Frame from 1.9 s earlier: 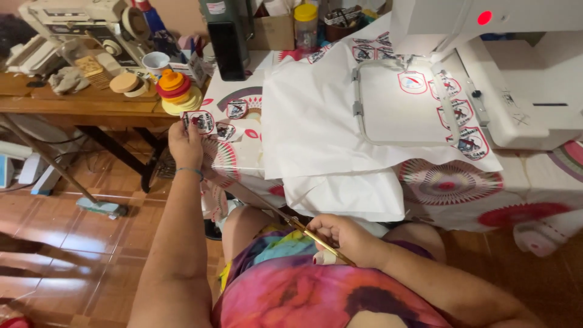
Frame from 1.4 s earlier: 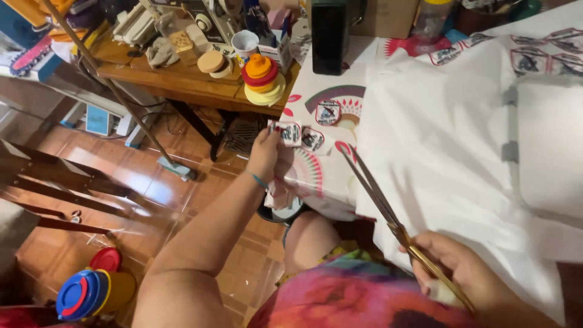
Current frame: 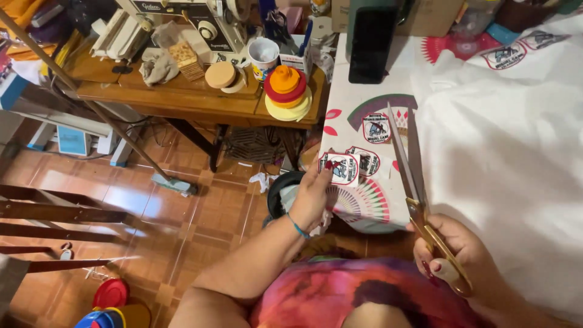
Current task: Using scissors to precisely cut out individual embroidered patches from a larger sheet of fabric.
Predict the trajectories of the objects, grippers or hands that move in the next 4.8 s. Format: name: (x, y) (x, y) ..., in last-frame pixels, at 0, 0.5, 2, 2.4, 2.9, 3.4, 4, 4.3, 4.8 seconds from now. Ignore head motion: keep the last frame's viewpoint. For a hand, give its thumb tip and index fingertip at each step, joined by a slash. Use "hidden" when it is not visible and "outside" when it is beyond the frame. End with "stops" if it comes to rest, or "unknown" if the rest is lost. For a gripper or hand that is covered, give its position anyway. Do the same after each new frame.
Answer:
gold-handled scissors: (416, 210) (471, 278) (438, 131) (415, 209) (392, 202) stops
red-bordered embroidered patch: (339, 169) (332, 168) (353, 142) (345, 160) (363, 175) (361, 182) stops
left hand: (330, 165)/(336, 151) (327, 167)/(334, 160) (354, 144)/(349, 137) (343, 157)/(346, 150) (370, 183)/(365, 177) (369, 186)/(367, 181) (368, 190)/(367, 186) stops
right hand: (430, 264)/(410, 228) outside/(455, 284) (397, 164)/(413, 143) (405, 254)/(406, 226) (395, 249)/(395, 224) (392, 246)/(399, 220) (391, 242)/(397, 223) stops

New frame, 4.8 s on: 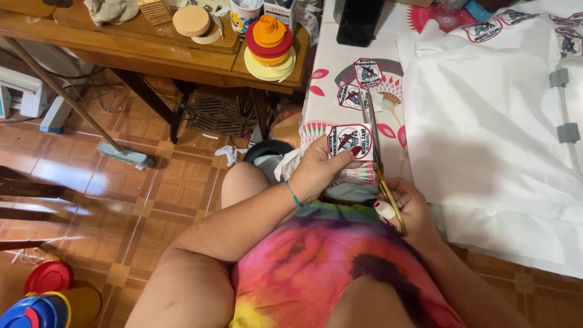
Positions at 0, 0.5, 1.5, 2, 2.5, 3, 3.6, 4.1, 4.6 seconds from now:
gold-handled scissors: (378, 165) (377, 169) (378, 169) (378, 172) (377, 174) (378, 175) (378, 175) (386, 174) (372, 184)
red-bordered embroidered patch: (350, 142) (346, 143) (348, 147) (346, 146) (344, 147) (347, 150) (349, 145) (346, 147) (337, 165)
left hand: (358, 149)/(356, 144) (352, 151)/(352, 143) (362, 150)/(359, 146) (358, 151)/(355, 147) (354, 154)/(352, 147) (356, 159)/(356, 149) (357, 154)/(356, 144) (349, 157)/(351, 137) (342, 170)/(350, 164)
right hand: (376, 200)/(378, 186) (375, 208)/(379, 190) (374, 208)/(378, 187) (376, 209)/(379, 189) (377, 212)/(379, 193) (378, 212)/(380, 193) (380, 208)/(380, 196) (387, 206)/(384, 198) (380, 223)/(379, 201)

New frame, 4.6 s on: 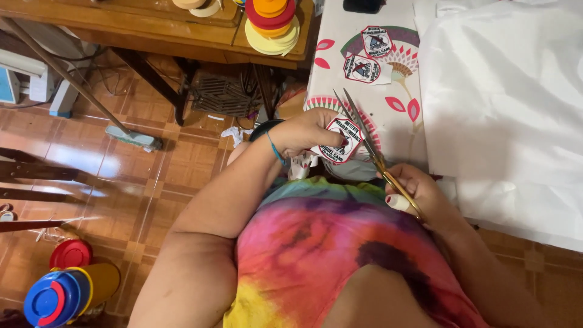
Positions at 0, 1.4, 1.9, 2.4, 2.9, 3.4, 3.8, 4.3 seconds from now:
gold-handled scissors: (378, 159) (377, 158) (379, 157) (378, 154) (378, 147) (378, 145) (399, 127) (396, 116)
red-bordered embroidered patch: (341, 139) (345, 143) (346, 141) (349, 140) (355, 132) (353, 130) (344, 162) (337, 165)
left hand: (346, 145)/(354, 138) (359, 136)/(362, 133) (357, 132)/(359, 128) (360, 129)/(362, 125) (364, 122)/(366, 117) (357, 127)/(360, 119) (355, 162)/(363, 145) (344, 162)/(348, 151)
right hand: (385, 199)/(384, 177) (382, 197)/(381, 178) (383, 192)/(382, 176) (380, 187)/(380, 174) (380, 175)/(380, 170) (385, 172)/(384, 169) (386, 175)/(395, 149) (370, 154)/(379, 132)

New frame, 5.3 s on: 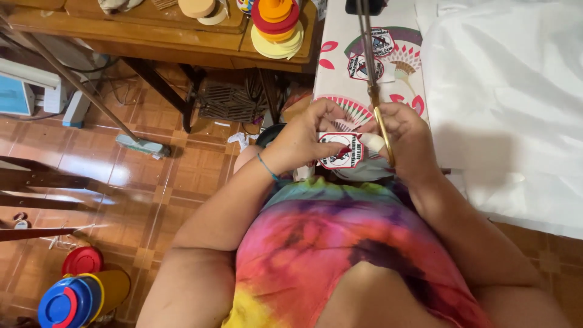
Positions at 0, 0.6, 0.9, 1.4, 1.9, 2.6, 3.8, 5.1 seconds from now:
gold-handled scissors: (373, 93) (365, 87) (375, 65) (391, 140) (372, 145) (371, 142) (372, 138) (381, 140)
red-bordered embroidered patch: (340, 150) (304, 91) (305, 100) (328, 106) (337, 110) (338, 111) (343, 113) (358, 115)
left hand: (342, 147)/(342, 117) (310, 94)/(309, 93) (316, 106)/(310, 106) (342, 110)/(339, 101) (354, 118)/(352, 108) (350, 117)/(349, 110) (356, 116)/(353, 113) (372, 116)/(369, 115)
right hand: (366, 140)/(376, 109) (346, 118)/(350, 104) (356, 97)/(367, 79) (384, 177)/(383, 157) (379, 183)/(376, 160) (377, 178)/(377, 164) (372, 172)/(375, 162) (376, 169)/(373, 159)

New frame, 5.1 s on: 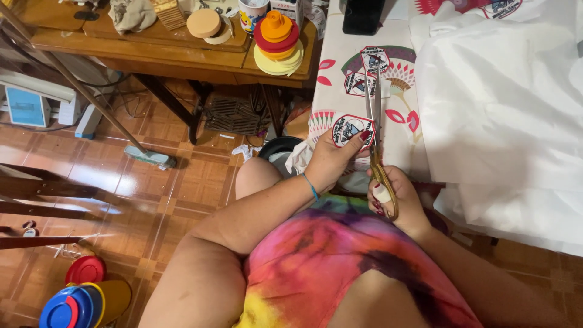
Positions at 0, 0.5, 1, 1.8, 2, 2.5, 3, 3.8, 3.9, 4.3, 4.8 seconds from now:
red-bordered embroidered patch: (353, 131) (356, 121) (352, 121) (349, 122) (349, 122) (347, 128) (353, 137) (348, 137) (345, 137) (350, 145) (350, 147)
left hand: (365, 132)/(363, 130) (363, 124)/(362, 126) (359, 132)/(355, 133) (357, 132)/(354, 134) (357, 131)/(353, 134) (356, 123)/(357, 123) (359, 130)/(362, 130) (356, 130)/(357, 127) (354, 128)/(354, 124) (358, 140)/(359, 135) (358, 142)/(359, 136)
right hand: (371, 183)/(369, 174) (380, 180)/(373, 177) (382, 190)/(385, 184) (380, 190)/(383, 181) (379, 191)/(382, 182) (377, 194)/(380, 183) (373, 190)/(377, 176) (377, 196)/(380, 182) stops

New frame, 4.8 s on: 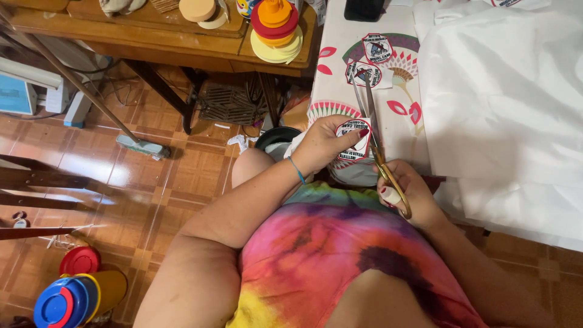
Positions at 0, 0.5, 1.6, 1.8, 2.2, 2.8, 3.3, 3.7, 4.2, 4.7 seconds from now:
gold-handled scissors: (378, 155) (378, 158) (374, 165) (373, 163) (378, 160) (382, 160) (383, 162) (390, 154) (393, 157) (406, 154)
red-bordered embroidered patch: (353, 138) (348, 140) (333, 140) (335, 142) (345, 140) (347, 135) (346, 135) (351, 131) (331, 51) (348, 39)
left hand: (361, 133)/(362, 127) (358, 135)/(359, 130) (345, 136)/(348, 132) (344, 128)/(347, 126) (353, 126)/(358, 122) (356, 124)/(361, 120) (357, 128)/(361, 126) (355, 118)/(363, 118) (322, 57)/(323, 57) (364, 63)/(338, 55)
right hand: (379, 187)/(382, 171) (380, 193)/(382, 176) (378, 204)/(380, 180) (378, 201)/(379, 178) (380, 197)/(383, 176) (385, 195)/(387, 177) (386, 196)/(387, 177) (388, 190)/(390, 177) (392, 190)/(390, 177) (403, 191)/(399, 176)

